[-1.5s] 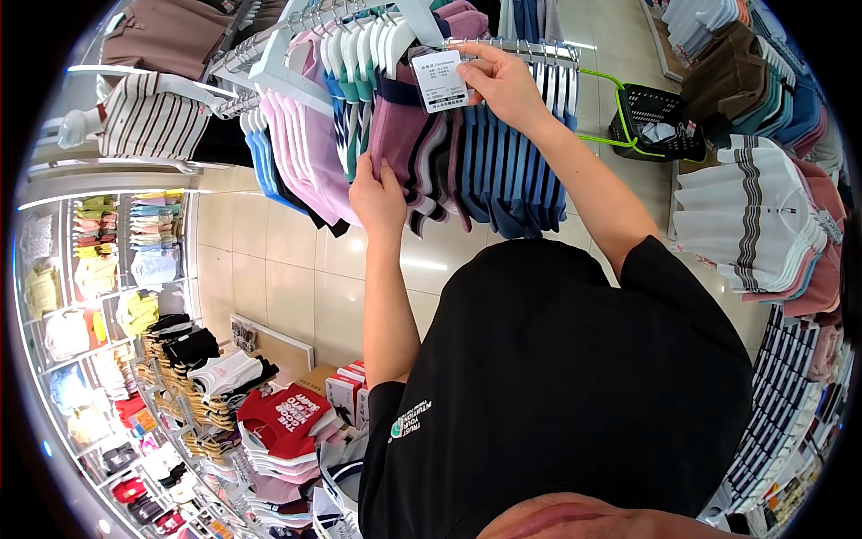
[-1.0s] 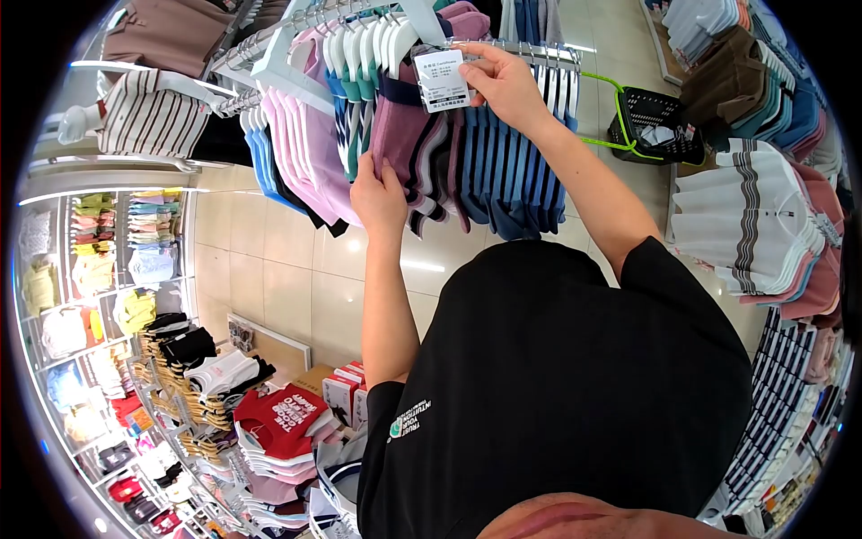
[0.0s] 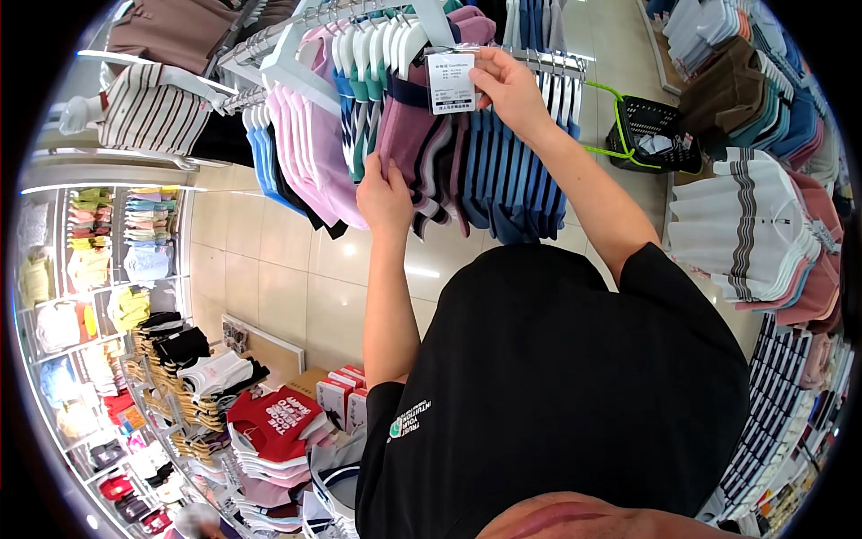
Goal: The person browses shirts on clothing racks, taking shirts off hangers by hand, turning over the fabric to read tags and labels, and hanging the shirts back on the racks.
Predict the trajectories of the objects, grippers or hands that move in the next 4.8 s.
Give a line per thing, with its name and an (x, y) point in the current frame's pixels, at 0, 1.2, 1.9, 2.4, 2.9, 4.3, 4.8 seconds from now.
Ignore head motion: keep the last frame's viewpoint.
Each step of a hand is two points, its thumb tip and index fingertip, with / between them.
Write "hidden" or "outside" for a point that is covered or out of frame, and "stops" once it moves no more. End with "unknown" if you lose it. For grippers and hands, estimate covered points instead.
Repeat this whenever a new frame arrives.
white hang tag: (451, 82) (474, 106) (440, 125) (412, 130) (397, 134) hidden hidden
right hand: (472, 72)/(464, 60) (470, 85)/(435, 91) (440, 117)/(437, 95) (418, 120)/(430, 97) (411, 113)/(419, 115) (420, 50)/(453, 55) (422, 81)/(446, 83)

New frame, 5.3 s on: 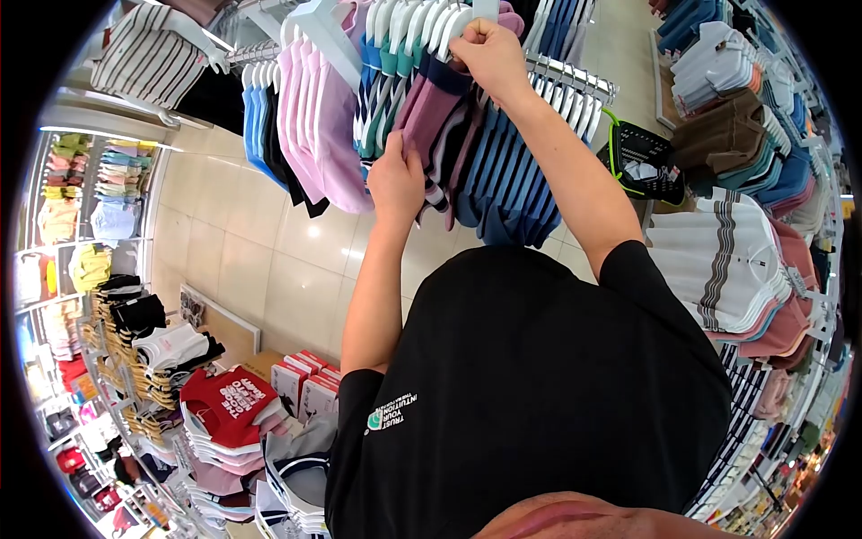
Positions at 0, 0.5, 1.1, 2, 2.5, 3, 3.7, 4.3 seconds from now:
mauve polo shirt with navy collar: (430, 106) (431, 112) (435, 118) (437, 127) stops
black polo shirt on white hanger: (307, 198) (307, 198) (307, 198) (307, 198) (307, 198) (307, 198) (333, 127) (346, 143)
left hand: (412, 143)/(404, 143) (434, 160)/(424, 158) (443, 234)/(437, 229) (408, 331)/(409, 332) (391, 342)/(395, 341) (397, 352)/(400, 354) (295, 325)/(300, 325) (250, 273)/(254, 275)
right hand: (453, 43)/(469, 50) (476, 82)/(466, 59) (429, 199)/(418, 177) (390, 166)/(377, 145) (415, 162)/(389, 145) (347, 174)/(333, 168) (305, 194)/(304, 180) (299, 170)/(310, 177)

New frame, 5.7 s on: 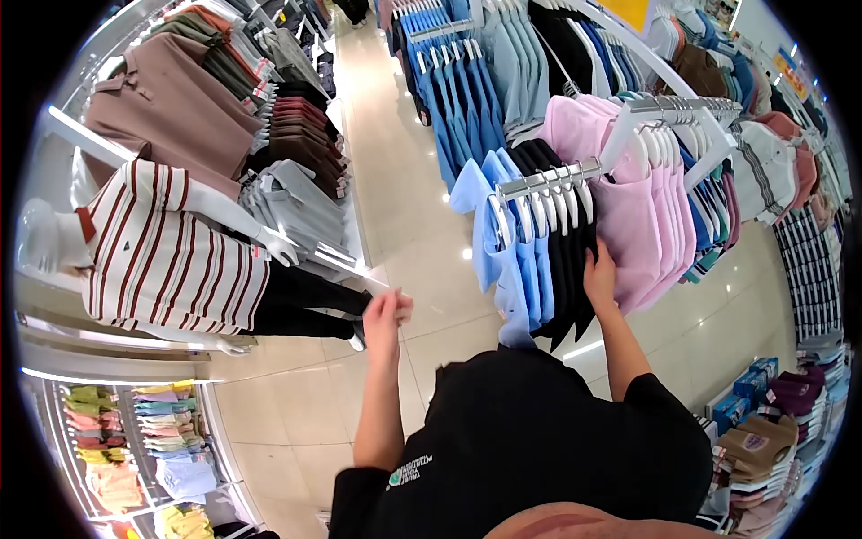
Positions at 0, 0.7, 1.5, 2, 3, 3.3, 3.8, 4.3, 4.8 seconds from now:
black polo shirt on white hanger: (583, 263) (596, 285) (430, 452) (430, 412) (393, 318) (393, 284) (431, 268) (449, 273) (452, 272)
left hand: (393, 296)/(403, 295) (334, 223)/(355, 249) (523, 322)/(579, 282) (411, 284)/(417, 296) (363, 211)/(369, 228) (370, 182)/(376, 202) (402, 183)/(401, 199) (405, 193)/(405, 206) (411, 183)/(412, 194)
right hand: (590, 250)/(593, 235) (615, 309)/(619, 320) outside outside (434, 402)/(450, 403) (440, 366)/(454, 366) (483, 340)/(489, 342) (427, 309)/(452, 310) (437, 335)/(445, 339)

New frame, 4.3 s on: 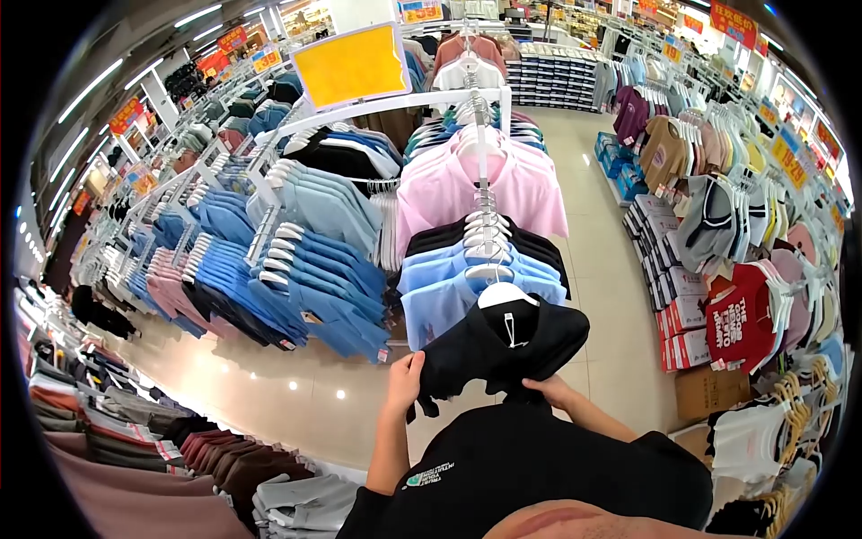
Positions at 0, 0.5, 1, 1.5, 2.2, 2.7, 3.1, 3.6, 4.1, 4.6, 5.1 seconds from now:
black polo shirt on white hanger: (498, 350) (487, 358) (496, 356) (494, 358) (487, 337) (487, 338) (482, 347) (492, 347) (487, 351) (487, 345) (488, 340)
left hand: (419, 351)/(425, 362) (409, 342)/(413, 352) (413, 344)/(416, 349) (432, 389)/(429, 391) (489, 418)/(486, 401) (482, 399)/(483, 392) (496, 407)/(489, 403) (478, 389)/(475, 393) (455, 364)/(462, 371) (473, 380)/(464, 361) (504, 398)/(506, 381)
right hand: (524, 380)/(523, 366) (532, 395)/(535, 393) (555, 398)/(553, 399) (519, 425)/(526, 418) (493, 392)/(486, 397) (504, 394)/(500, 382) (520, 379)/(517, 379) (538, 363)/(531, 349) (535, 363)/(535, 347) (538, 360)/(535, 346) (523, 371)/(516, 367)

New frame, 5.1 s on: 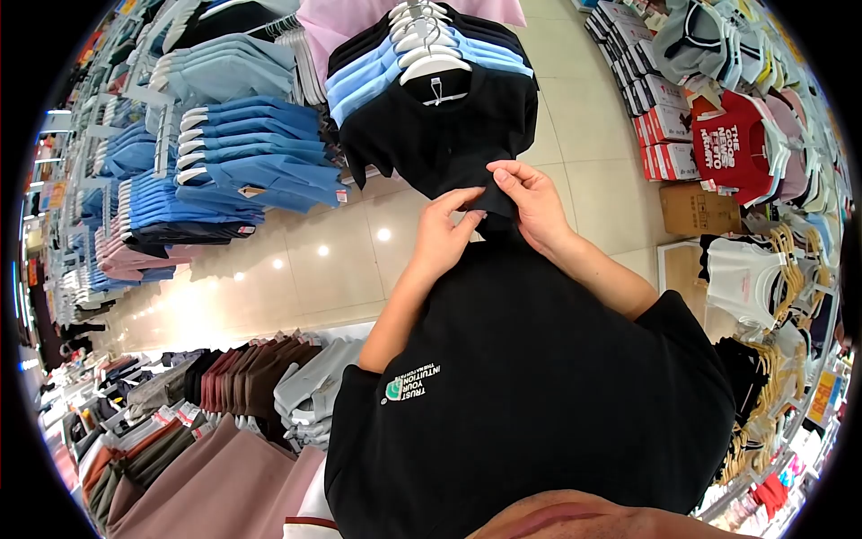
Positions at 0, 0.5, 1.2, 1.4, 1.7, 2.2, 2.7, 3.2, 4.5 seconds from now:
black polo shirt on white hanger: (444, 140) (447, 135) (451, 133) (454, 133) (451, 132) (462, 147) (454, 128) (468, 123) (514, 121)
left hand: (482, 210)/(480, 188) (479, 190)/(479, 190) (485, 197)/(485, 180) (417, 186)/(420, 173) (400, 178)/(405, 166) (398, 151)/(412, 156) (479, 156)/(485, 166) (503, 192)/(488, 156) (534, 147)/(528, 144)
right hand: (499, 172)/(488, 167) (475, 228)/(471, 184) (533, 174)/(522, 170) (531, 158)/(518, 152) (543, 152)/(529, 140) (563, 168)/(543, 171) (513, 194)/(515, 149) (521, 149)/(515, 161) (536, 186)/(532, 171)

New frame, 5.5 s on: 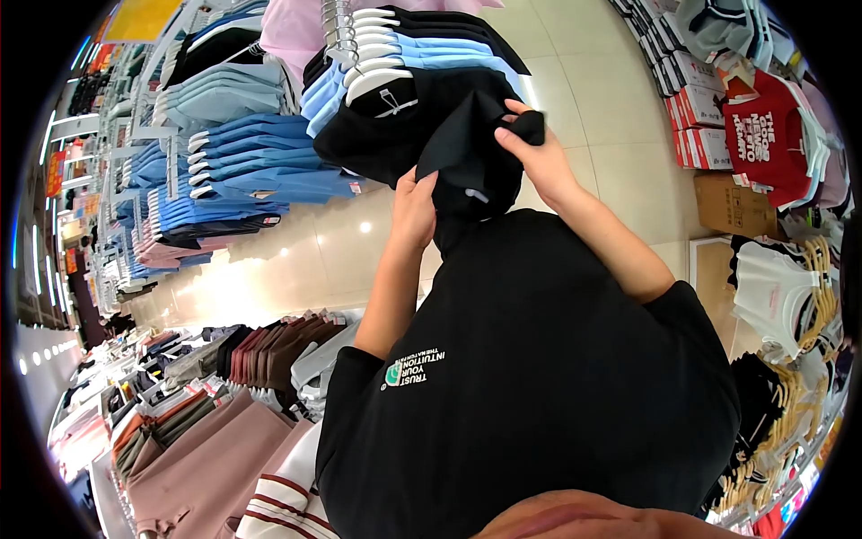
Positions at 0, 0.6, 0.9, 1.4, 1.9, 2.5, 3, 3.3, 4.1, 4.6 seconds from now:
black polo shirt on white hanger: (438, 141) (419, 142) (415, 138) (415, 140) (414, 139) (419, 121) (419, 126) (416, 128) (413, 137) (419, 135)
left hand: (436, 167)/(449, 156) (394, 171)/(413, 155) (410, 171)/(422, 158) (439, 174)/(444, 167) (430, 180)/(437, 176) (481, 183)/(469, 151) (434, 179)/(428, 156) (459, 193)/(453, 157) (473, 204)/(430, 163) (480, 202)/(446, 164)
right hand: (501, 129)/(503, 108) (468, 189)/(459, 165) (461, 183)/(454, 153) (467, 175)/(462, 145) (459, 170)/(459, 160) (466, 191)/(461, 180) (465, 188)/(445, 168) (463, 193)/(444, 170) (460, 203)/(444, 185) (474, 198)/(458, 175)

